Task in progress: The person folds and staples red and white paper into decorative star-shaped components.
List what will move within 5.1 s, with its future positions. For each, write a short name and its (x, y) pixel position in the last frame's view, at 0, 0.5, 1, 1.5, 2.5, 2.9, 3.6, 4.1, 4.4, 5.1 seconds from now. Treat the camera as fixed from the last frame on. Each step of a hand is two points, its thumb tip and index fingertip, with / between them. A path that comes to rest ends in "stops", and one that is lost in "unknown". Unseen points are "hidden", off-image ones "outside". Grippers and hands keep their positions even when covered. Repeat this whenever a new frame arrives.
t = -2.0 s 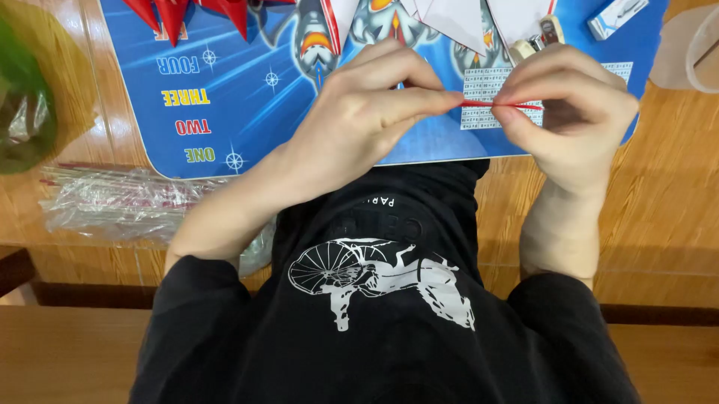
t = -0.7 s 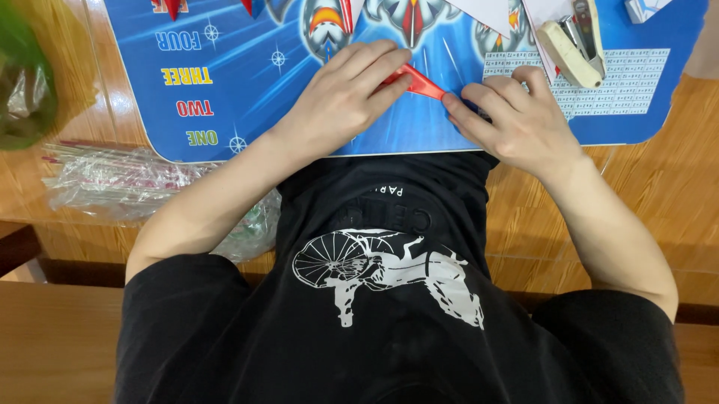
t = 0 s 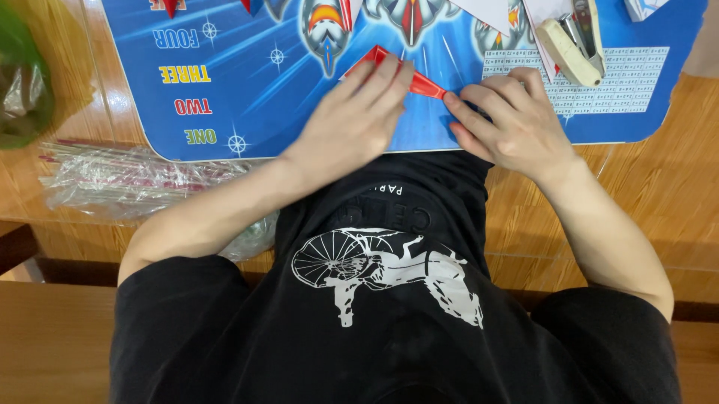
red folded paper piece: (400, 75) (412, 79) (405, 75) (397, 76) (397, 76) (389, 78) (389, 77) (388, 82) (361, 64) (338, 56)
left hand: (395, 111)/(393, 85) (383, 103)/(409, 77) (380, 107)/(402, 79) (392, 121)/(401, 80) (421, 131)/(435, 79) (414, 127)/(437, 79) (443, 140)/(458, 85) (409, 142)/(410, 76) (394, 129)/(391, 62) (407, 127)/(393, 55)
right hand: (455, 124)/(448, 99) (439, 110)/(433, 96) (442, 110)/(431, 95) (431, 111)/(429, 91) (452, 134)/(470, 123) (459, 130)/(459, 99) (472, 121)/(469, 100) (465, 119)/(466, 105) (455, 117)/(457, 95) (415, 100)/(408, 69)

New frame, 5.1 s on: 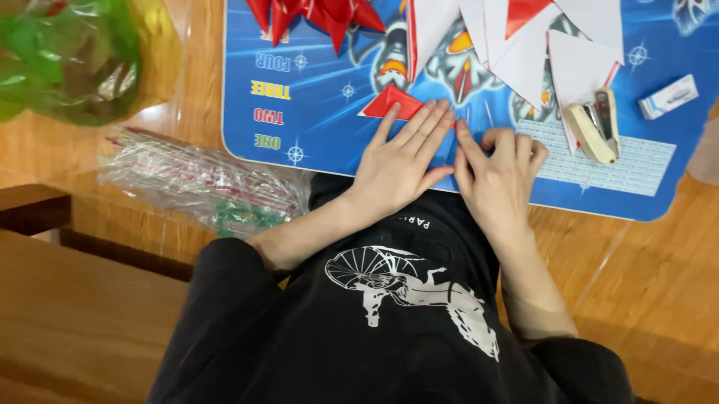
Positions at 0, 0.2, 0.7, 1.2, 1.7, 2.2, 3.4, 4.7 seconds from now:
red folded paper piece: (402, 105) (411, 106) (409, 116) (455, 118) (493, 136) (512, 103) (502, 110) (539, 85)
left hand: (450, 172)/(449, 113) (412, 137)/(392, 75) (385, 130)/(402, 85) (448, 129)/(454, 105) (478, 132)/(498, 118) (489, 114)/(505, 82) (481, 102)/(487, 89) (521, 121)/(519, 84)
right hand: (459, 151)/(458, 125) (464, 147)/(466, 126) (456, 154)/(464, 129) (499, 130)/(508, 120) (559, 126)/(568, 119) (510, 149)/(529, 135) (487, 141)/(507, 123) (534, 103)/(572, 87)

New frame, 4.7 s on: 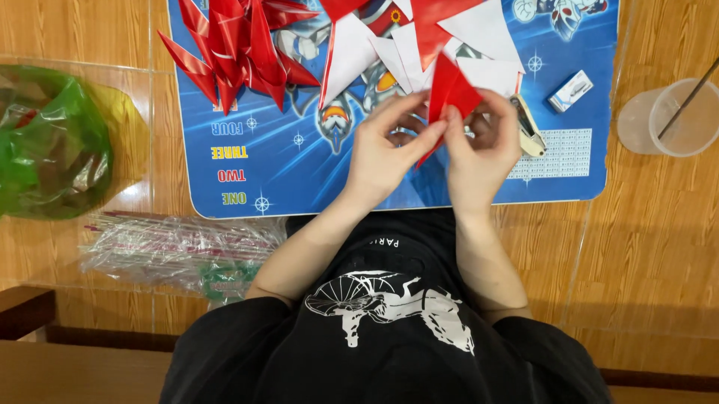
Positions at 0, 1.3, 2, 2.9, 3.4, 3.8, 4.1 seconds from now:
red folded paper piece: (448, 95) (452, 100) (448, 122) (450, 98) (467, 107) (475, 115) (474, 123)
left hand: (440, 128)/(431, 98) (438, 121)/(421, 69) (435, 121)/(433, 106) (431, 121)/(428, 111) (438, 138)/(441, 117) (435, 156)/(436, 145) (445, 176)/(448, 156)
right hand: (450, 111)/(476, 92) (458, 109)/(477, 93) (439, 129)/(449, 118) (443, 138)/(453, 114) (447, 137)/(456, 128) (455, 148)/(473, 126) (461, 150)/(515, 101)

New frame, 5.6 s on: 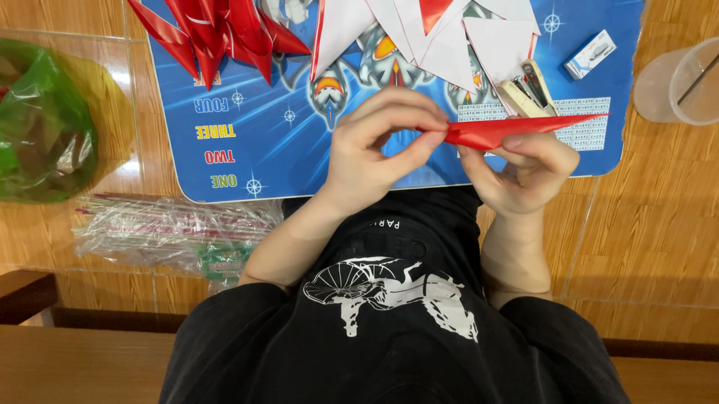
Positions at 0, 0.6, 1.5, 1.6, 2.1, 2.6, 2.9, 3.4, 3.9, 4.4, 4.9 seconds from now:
red folded paper piece: (506, 129) (516, 104) (512, 128) (511, 126) (513, 128) (523, 113) (518, 110) (483, 112) (459, 79) (470, 91) (476, 95)
left hand: (436, 137)/(439, 123) (449, 138)/(454, 112) (453, 150)/(450, 135) (455, 150)/(451, 135) (447, 143)/(449, 126) (461, 157)/(457, 133) (455, 148)/(450, 131) (417, 105)/(432, 96) (411, 93)/(431, 90) (423, 97)/(441, 101) (427, 102)/(431, 76)
right hand: (460, 143)/(519, 140) (466, 130)/(473, 114) (471, 140)/(472, 115) (471, 140)/(473, 115) (454, 154)/(471, 120) (494, 139)/(478, 124) (488, 130)/(473, 121) (429, 127)/(452, 113) (458, 113)/(466, 101) (475, 100)/(485, 63) (431, 120)/(446, 117)

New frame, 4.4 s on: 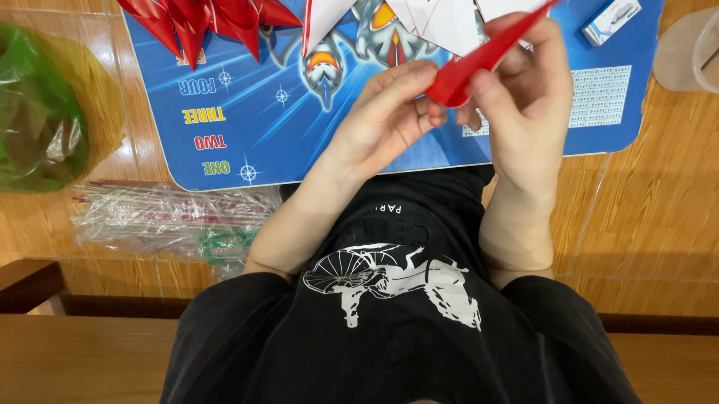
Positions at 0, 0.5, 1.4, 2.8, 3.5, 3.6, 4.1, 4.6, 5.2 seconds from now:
red folded paper piece: (474, 65) (482, 69) (487, 61) (461, 30) (487, 52) (494, 64) (513, 90) (511, 95) (504, 87)
cream stapler: (547, 53) (547, 53) (547, 53) (547, 69) (496, 105) (496, 110) (497, 135) (491, 136) (486, 131)
left hand: (422, 73)/(442, 77) (426, 78)/(431, 49) (423, 92)/(434, 62) (388, 74)/(413, 34) (408, 85)/(434, 49) (413, 91)/(440, 58) (415, 124)/(451, 99) (424, 136)/(445, 100) (416, 125)/(440, 92)
right hand: (480, 76)/(491, 32) (431, 99)/(448, 95) (444, 105)/(451, 91) (520, 70)/(551, 39) (481, 128)/(493, 80) (482, 134)/(488, 80) (473, 162)/(475, 99) (468, 161)/(475, 109) (473, 154)/(481, 104)

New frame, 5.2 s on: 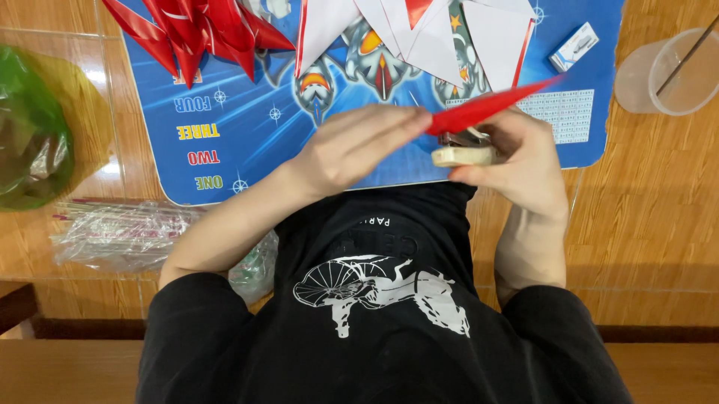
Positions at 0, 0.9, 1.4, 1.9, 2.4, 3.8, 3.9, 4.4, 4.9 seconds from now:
red folded paper piece: (479, 110) (453, 98) (455, 116) (432, 83) (401, 97) (435, 57) (440, 57) (438, 70) (445, 61)
cream stapler: (464, 149) (503, 105) stops
left hand: (401, 144)/(422, 114) (430, 147)/(427, 109) (434, 141)/(435, 110) (425, 107)/(425, 62) (402, 58)/(395, 95) (432, 110)/(428, 85) (435, 113)/(430, 87) (431, 113)/(422, 104) (424, 106)/(424, 107)
right hand: (454, 170)/(459, 125) (446, 133)/(444, 118) (461, 131)/(433, 135) (404, 129)/(423, 117) (391, 140)/(405, 134) (415, 114)/(465, 45) (414, 116)/(463, 45) (442, 113)/(445, 75) (444, 88)/(445, 87)

